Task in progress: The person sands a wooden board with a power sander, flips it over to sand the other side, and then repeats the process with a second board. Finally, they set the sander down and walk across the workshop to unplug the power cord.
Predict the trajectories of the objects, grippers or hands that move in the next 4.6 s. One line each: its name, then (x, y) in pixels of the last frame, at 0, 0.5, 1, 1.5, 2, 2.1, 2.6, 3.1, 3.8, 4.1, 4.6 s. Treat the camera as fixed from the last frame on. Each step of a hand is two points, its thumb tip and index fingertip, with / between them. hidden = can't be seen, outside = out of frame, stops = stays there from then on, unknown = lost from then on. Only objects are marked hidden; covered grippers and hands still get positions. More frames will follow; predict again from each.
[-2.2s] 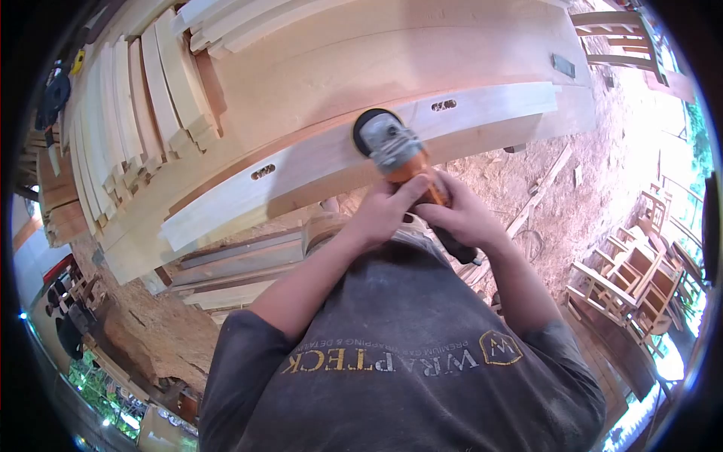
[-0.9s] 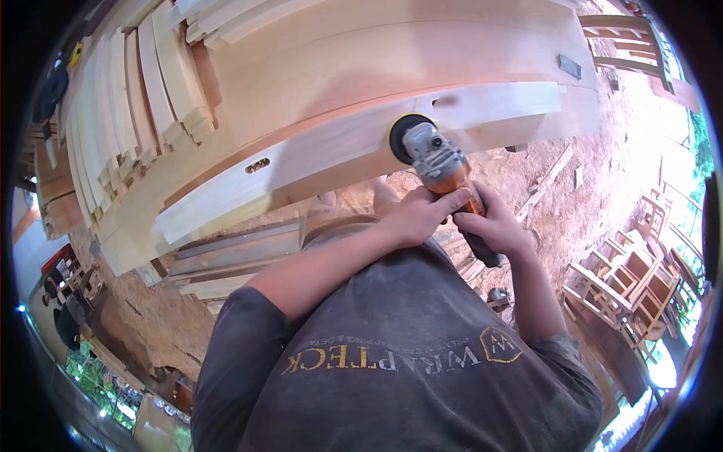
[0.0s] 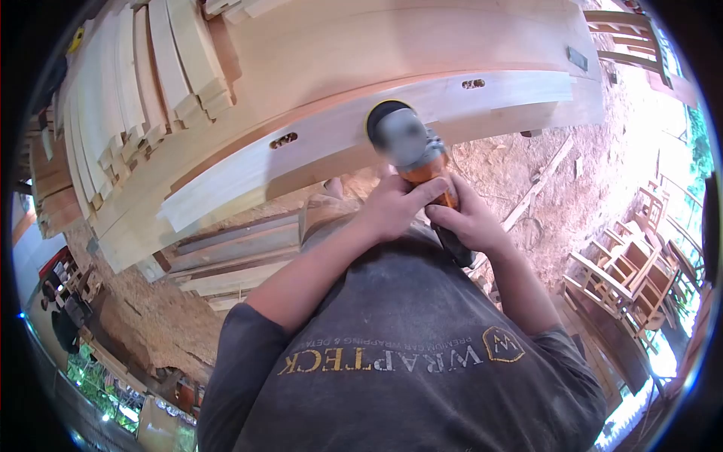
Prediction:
orange and grey power sander: (424, 172) (300, 193) (470, 153) (441, 144) (453, 146) (474, 147) (532, 123) (577, 114) (519, 126) (454, 129) (555, 106)
left hand: (438, 179)/(439, 179) (303, 193)/(314, 177) (487, 160)/(483, 159) (458, 149)/(449, 142) (466, 145)/(460, 142) (493, 149)/(485, 151) (549, 127)/(542, 133) (590, 121)/(577, 125) (540, 138)/(525, 143) (476, 130)/(459, 121) (571, 109)/(556, 120)
right hand: (432, 205)/(430, 181) (324, 229)/(337, 196) (480, 187)/(477, 163) (468, 177)/(457, 154) (470, 179)/(464, 152) (488, 176)/(481, 151) (540, 148)/(530, 133) (580, 135)/(571, 129) (528, 155)/(518, 142) (483, 162)/(474, 150) (558, 127)/(546, 120)

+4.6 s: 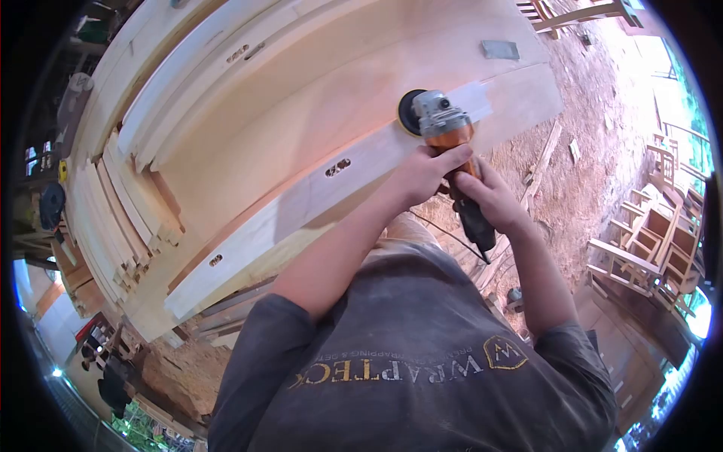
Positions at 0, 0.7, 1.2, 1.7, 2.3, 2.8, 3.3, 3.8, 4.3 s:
orange and grey power sander: (452, 144) (494, 146) (355, 224) (470, 181) (555, 145) (549, 137) (520, 124) (515, 159) (478, 186)
long pale wooden board with two slots: (263, 221) (263, 221) (263, 221) (263, 221) (263, 221) (263, 221) (263, 221) (275, 230) (266, 265)
left hand: (466, 145)/(462, 157) (509, 155)/(501, 161) (371, 229)/(373, 217) (487, 186)/(482, 187) (535, 188)/(511, 198) (520, 205)/(498, 175) (487, 191)/(476, 163) (293, 233)/(273, 217) (297, 253)/(297, 248)
right hand: (457, 172)/(450, 163) (495, 171)/(486, 160) (378, 255)/(386, 227) (470, 209)/(467, 191) (548, 156)/(532, 153) (560, 143)/(532, 114) (514, 118)/(501, 117) (523, 162)/(495, 135) (490, 186)/(450, 162)

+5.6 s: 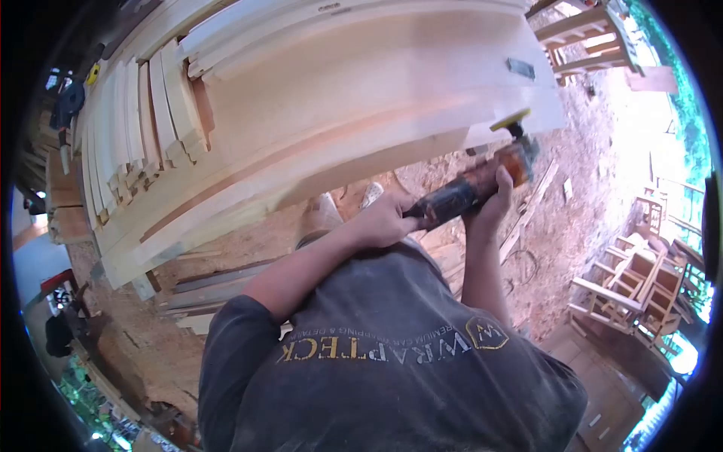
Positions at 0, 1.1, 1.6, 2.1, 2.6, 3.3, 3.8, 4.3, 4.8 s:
orange and grey power sander: (483, 181) (363, 181) (489, 138) (492, 141) (461, 154) (496, 148) (367, 181) (202, 238) (250, 212)
long pale wooden board with two slots: (311, 175) (303, 177) (314, 171) (317, 177) (316, 179) (312, 172) (291, 172) stops
left hand: (427, 223)/(425, 221) (246, 156)/(236, 161) (241, 164)/(235, 165) (241, 166)/(237, 167) (244, 165)/(237, 171) (239, 164)/(234, 168) (273, 209)/(279, 213) (202, 240)/(231, 236) (243, 214)/(266, 211)
right hand: (504, 168)/(487, 155) (353, 195)/(379, 177) (475, 140)/(482, 132) (481, 144)/(485, 141) (448, 164)/(458, 147) (484, 146)/(487, 146) (349, 194)/(365, 176) (206, 250)/(218, 224) (252, 238)/(262, 226)

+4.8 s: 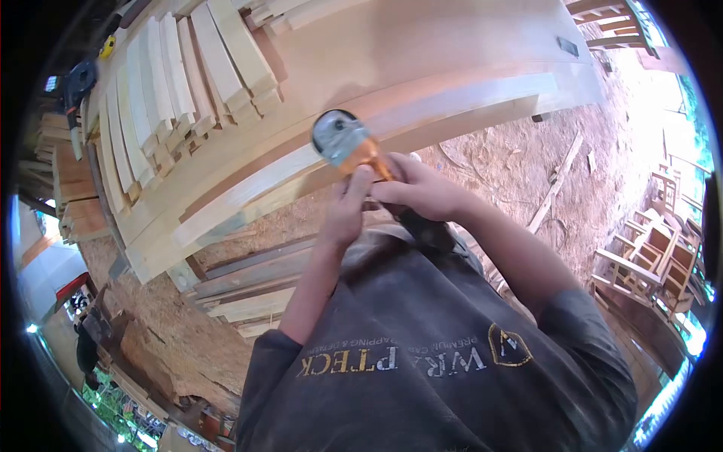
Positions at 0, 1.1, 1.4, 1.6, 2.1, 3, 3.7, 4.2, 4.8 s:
orange and grey power sander: (364, 162) (456, 135) (382, 165) (350, 181) (289, 207) (526, 119) (577, 116) (492, 145) (302, 211)
long pale wooden board with two slots: (371, 128) (371, 128) (371, 128) (371, 128) (356, 150) (371, 157) (373, 156) (343, 167) (362, 149)
left hand: (360, 162)/(378, 162) (469, 130)/(472, 142) (379, 166)/(403, 184) (201, 206)/(201, 200) (173, 200)/(175, 219) (167, 203)/(177, 221) (167, 202)/(177, 223) (173, 206)/(181, 220) (178, 206)/(185, 221)
right hand: (373, 189)/(373, 178) (463, 154)/(461, 132) (376, 180)/(391, 155) (339, 197)/(355, 163) (286, 227)/(308, 192) (509, 123)/(513, 121) (565, 111)/(567, 121) (472, 145)/(480, 148) (283, 228)/(319, 204)

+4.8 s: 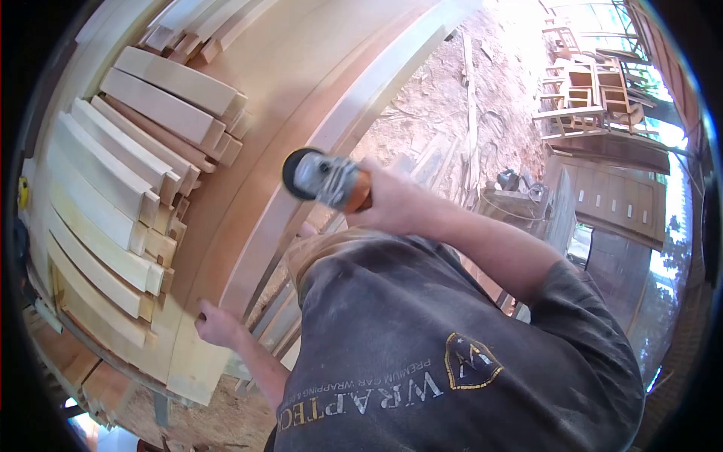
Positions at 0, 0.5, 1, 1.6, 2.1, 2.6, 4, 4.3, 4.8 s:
orange and grey power sander: (355, 190) (436, 102) (466, 50) (479, 22) (440, 63) (361, 173) (373, 131) (428, 65) (422, 98)
long pale wooden board with two slots: (316, 141) (318, 144) (328, 130) (334, 120) (342, 116) (352, 105) (350, 101) (351, 103) (349, 112)
left hand: (197, 293)/(210, 305) (196, 297)/(208, 308) (191, 307)/(201, 321) (192, 295)/(194, 301) (215, 263)/(223, 265) (216, 259)/(233, 261) (216, 247)/(233, 261) stops
right hand: (350, 214)/(362, 176) (423, 117)/(423, 100) (456, 56)/(458, 55) (475, 21)/(473, 28) (431, 67)/(431, 67) (351, 195)/(343, 162) (362, 153)/(357, 128) (417, 75)/(415, 71) (412, 110)/(412, 103)

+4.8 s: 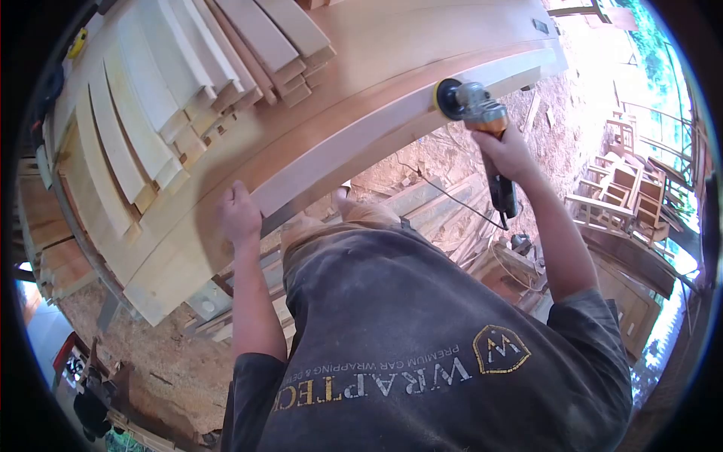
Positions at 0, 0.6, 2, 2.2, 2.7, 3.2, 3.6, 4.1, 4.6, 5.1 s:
orange and grey power sander: (488, 125) (387, 186) (488, 135) (511, 113) (489, 130) (431, 164) (386, 193) (319, 232) (394, 183) (494, 124)
left hand: (236, 177)/(243, 196) (199, 173)/(250, 183) (230, 152)/(257, 173) (227, 152)/(254, 172) (232, 152)/(255, 173) (226, 160)/(257, 171) (214, 165)/(248, 164) (160, 204)/(196, 186) (247, 153)/(268, 153) (274, 154)/(278, 157)
right hand: (476, 132)/(478, 126) (370, 199)/(376, 171) (470, 142)/(476, 131) (497, 112)/(501, 118) (471, 132)/(479, 137) (409, 174)/(420, 157) (363, 207)/(383, 179) (308, 252)/(337, 219) (376, 199)/(399, 179) (478, 126)/(483, 128)

